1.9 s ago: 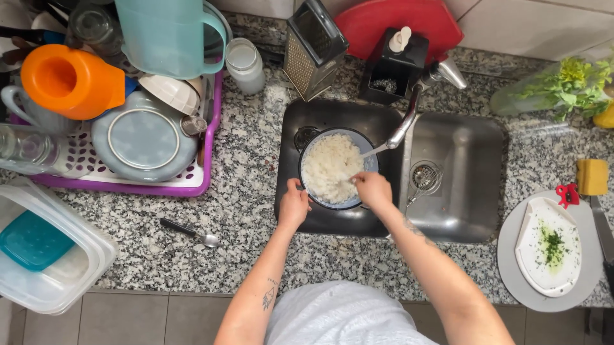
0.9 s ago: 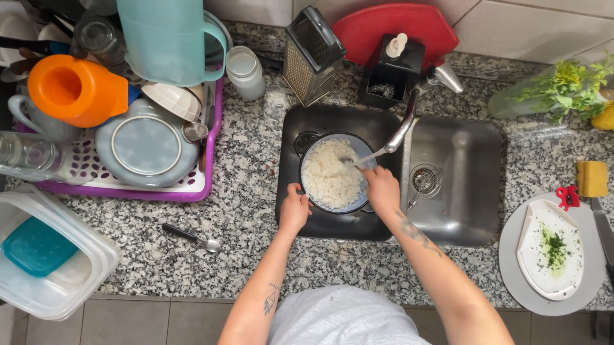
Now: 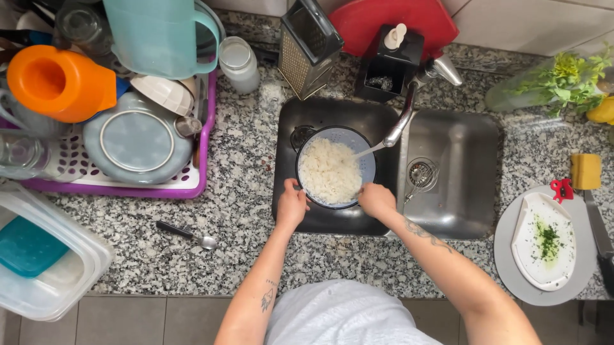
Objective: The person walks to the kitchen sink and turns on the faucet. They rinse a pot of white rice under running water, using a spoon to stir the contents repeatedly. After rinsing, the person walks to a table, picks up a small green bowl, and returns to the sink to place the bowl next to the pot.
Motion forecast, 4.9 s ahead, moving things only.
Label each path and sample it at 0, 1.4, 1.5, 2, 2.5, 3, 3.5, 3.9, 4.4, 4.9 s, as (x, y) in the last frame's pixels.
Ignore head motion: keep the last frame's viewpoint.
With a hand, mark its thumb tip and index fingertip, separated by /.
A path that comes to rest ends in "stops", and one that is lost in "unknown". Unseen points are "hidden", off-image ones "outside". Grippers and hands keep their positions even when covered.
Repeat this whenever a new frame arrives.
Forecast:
metal stirring spoon: (355, 198) (315, 177) (326, 181) (333, 172) (337, 184) (347, 201) (348, 162) (359, 153) (336, 183) (345, 180)
right hand: (363, 194)/(362, 197) (335, 189)/(329, 184) (349, 192)/(341, 185) (358, 176)/(349, 173) (358, 187)/(351, 186) (370, 194)/(362, 196) (371, 163)/(361, 161) (377, 161)/(373, 156) (357, 185)/(354, 183) (361, 198)/(358, 193)

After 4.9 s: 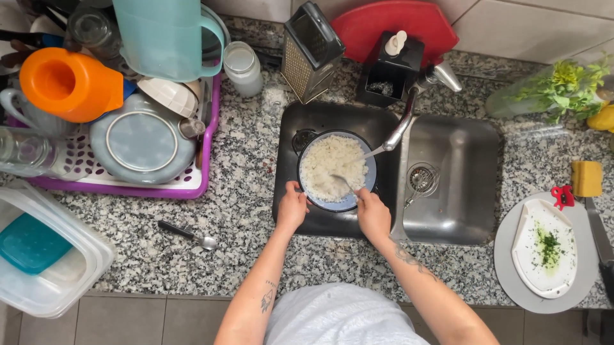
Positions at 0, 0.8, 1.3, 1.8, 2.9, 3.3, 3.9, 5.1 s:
metal stirring spoon: (345, 183) (349, 162) (353, 158) (362, 165) (352, 157) (342, 141) (350, 150) (348, 172)
right hand: (360, 201)/(358, 196) (367, 180)/(362, 176) (363, 169)/(358, 167) (372, 176)/(370, 177) (364, 171)/(356, 164) (359, 149)/(354, 148) (363, 159)/(359, 159) (359, 176)/(353, 173)

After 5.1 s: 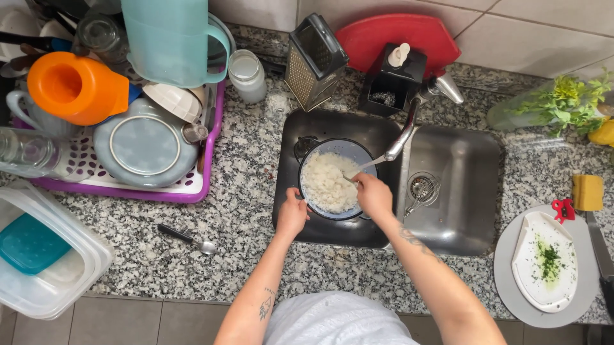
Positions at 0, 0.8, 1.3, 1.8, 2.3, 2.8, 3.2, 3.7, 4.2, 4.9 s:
metal stirring spoon: (349, 178) (366, 183) (357, 179) (348, 178) (357, 185) (354, 176) (352, 172) (359, 168) (342, 159) (328, 157)
left hand: (305, 202)/(301, 195) (305, 202)/(301, 195) (305, 202)/(301, 195) (304, 202)/(301, 195) (311, 149)/(299, 132) (299, 179)/(287, 159) (310, 184)/(287, 163) (317, 164)/(298, 140) (319, 212)/(293, 204) (322, 207)/(305, 209)
right hand: (360, 183)/(354, 180) (375, 196)/(370, 192) (366, 189)/(363, 186) (361, 190)/(357, 185) (369, 201)/(370, 203) (370, 186)/(372, 188) (371, 182)/(373, 183) (373, 180)/(374, 184) (363, 161)/(363, 160) (345, 150)/(347, 148)

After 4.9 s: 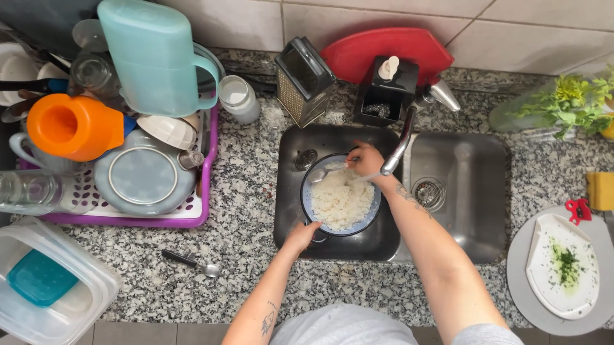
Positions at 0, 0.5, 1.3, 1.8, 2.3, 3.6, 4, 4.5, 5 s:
metal stirring spoon: (326, 172) (349, 194) (353, 194) (348, 195) (361, 181) (370, 195) (372, 187) (367, 191) (352, 194)
left hand: (323, 222)/(308, 224) (319, 218)/(307, 215) (309, 215)/(301, 213) stops
right hand: (343, 163)/(345, 160) (360, 206)/(357, 202) (360, 208)/(358, 208) (362, 208)/(360, 205) (374, 196)/(368, 188) (379, 212)/(377, 208) (379, 205)/(378, 200) (373, 207)/(369, 203) (366, 211)/(360, 205)

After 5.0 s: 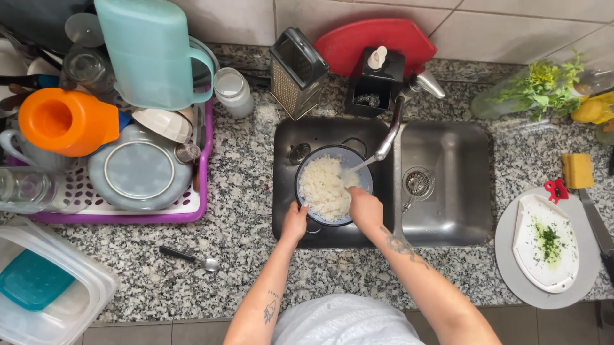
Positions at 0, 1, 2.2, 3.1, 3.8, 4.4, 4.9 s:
metal stirring spoon: (345, 183) (350, 180) (350, 173) (366, 198) (343, 194) (326, 176) (315, 193)
right hand: (359, 198)/(354, 193) (366, 195)/(360, 191) (368, 189)/(361, 183) (381, 212)/(373, 206) (355, 209)/(353, 206) (347, 195)/(340, 187) (341, 205)/(333, 199)

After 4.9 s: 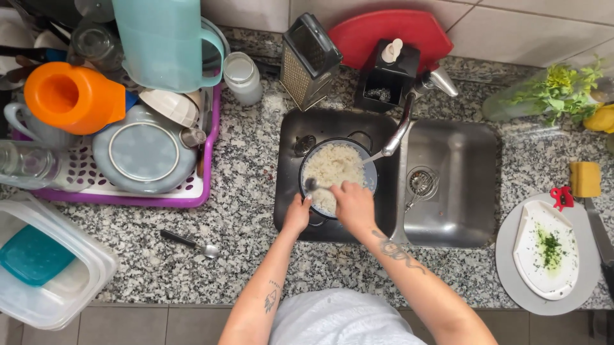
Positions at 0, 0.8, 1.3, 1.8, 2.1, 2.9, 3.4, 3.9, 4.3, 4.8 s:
metal stirring spoon: (318, 186) (341, 168) (355, 155) (369, 166) (344, 201) (356, 173) (351, 164) (337, 167) (364, 173) (360, 188)
left hand: (311, 198)/(305, 197) (307, 199)/(304, 199) (306, 198)/(303, 198) (307, 197)/(302, 197) (306, 198)/(301, 196) (307, 197)/(302, 196) (308, 196)/(303, 196) (309, 198)/(303, 197) (308, 198)/(304, 198) (333, 191)/(332, 188)
right hand: (344, 200)/(336, 193) (359, 183)/(356, 180) (369, 176)/(368, 177) (376, 185)/(372, 178) (349, 202)/(347, 202) (366, 184)/(363, 182) (368, 185)/(365, 182) (359, 186)/(352, 181) (383, 195)/(377, 190) (376, 200)/(371, 198)

